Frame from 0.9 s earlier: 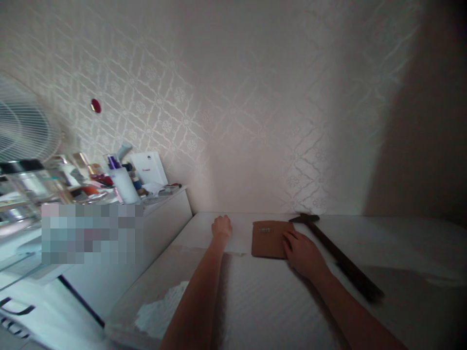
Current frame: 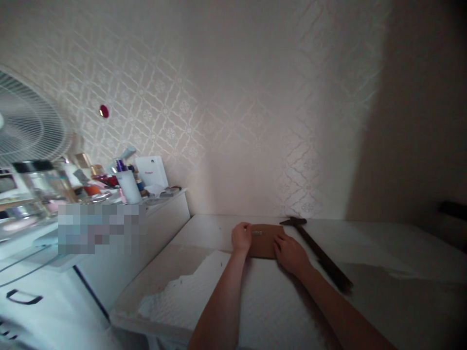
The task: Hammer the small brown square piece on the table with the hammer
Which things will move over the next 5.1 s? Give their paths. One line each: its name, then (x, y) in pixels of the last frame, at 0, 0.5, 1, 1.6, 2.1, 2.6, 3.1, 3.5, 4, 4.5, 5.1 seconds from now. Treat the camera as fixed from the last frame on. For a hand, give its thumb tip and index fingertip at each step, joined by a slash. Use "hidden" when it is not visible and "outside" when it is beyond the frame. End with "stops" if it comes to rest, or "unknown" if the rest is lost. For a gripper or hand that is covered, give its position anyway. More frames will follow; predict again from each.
dark hammer: (315, 248) (315, 248) (315, 248) (315, 248) (315, 248) (318, 249) (315, 239) (294, 240) stops
left hand: (250, 225)/(252, 226) (263, 230)/(264, 231) (262, 235)/(264, 235) (262, 234)/(263, 234) (261, 236)/(263, 236) (261, 234)/(262, 233) (299, 264)/(280, 249) (283, 253)/(279, 238) (272, 249)/(261, 238) stops
right hand: (276, 243)/(274, 239) (277, 248)/(274, 245) (277, 248)/(274, 246) (278, 249)/(275, 245) (277, 249)/(275, 245) (309, 245)/(309, 235) (315, 239)/(312, 231) (291, 240)/(287, 230) stops

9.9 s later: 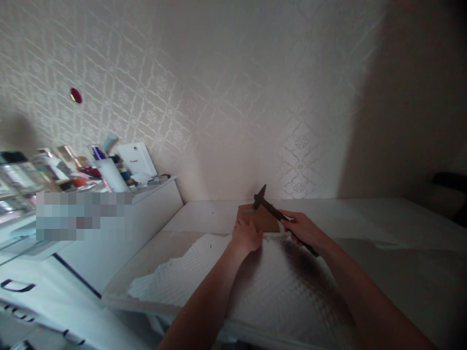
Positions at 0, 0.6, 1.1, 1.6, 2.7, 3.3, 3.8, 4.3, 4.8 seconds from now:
dark hammer: (283, 219) (283, 219) (284, 218) (283, 217) (284, 219) (300, 218) (301, 224) stops
left hand: (262, 231)/(250, 219) (262, 231)/(250, 219) (262, 231)/(250, 220) (262, 232)/(250, 219) (262, 232)/(250, 220) (264, 240)/(256, 235) (261, 233)/(255, 234) (253, 216)/(254, 219) (225, 214)/(222, 209)
right hand: (281, 222)/(274, 212) (282, 223)/(275, 212) (282, 223)/(275, 211) (282, 222)/(275, 210) (283, 221)/(276, 210) (304, 222)/(298, 214) (304, 226)/(301, 222) (269, 228)/(268, 219) (268, 229)/(268, 221)

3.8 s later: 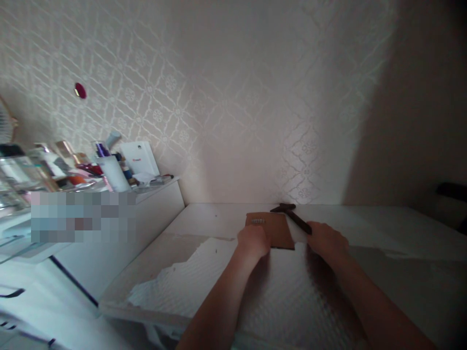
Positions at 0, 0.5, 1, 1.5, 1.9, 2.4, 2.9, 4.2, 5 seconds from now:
tiny metal nail: (216, 216) (216, 216) (216, 216) (216, 215) (215, 215) (230, 210) (252, 219) (253, 220) hidden
left hand: (268, 238)/(261, 239) (260, 220)/(259, 223) (229, 218)/(225, 212) (228, 219)/(226, 220) (226, 219)/(228, 220) (233, 215)/(234, 215) (257, 219)/(260, 219) (259, 223)/(262, 223) (268, 220)/(270, 220)
right hand: (312, 232)/(307, 228) (275, 233)/(274, 224) (274, 234)/(274, 226) (274, 234)/(273, 226) (274, 234)/(273, 226) (272, 236)/(271, 228) (271, 238)/(268, 229) (271, 238)/(268, 229) (298, 226)/(296, 215)

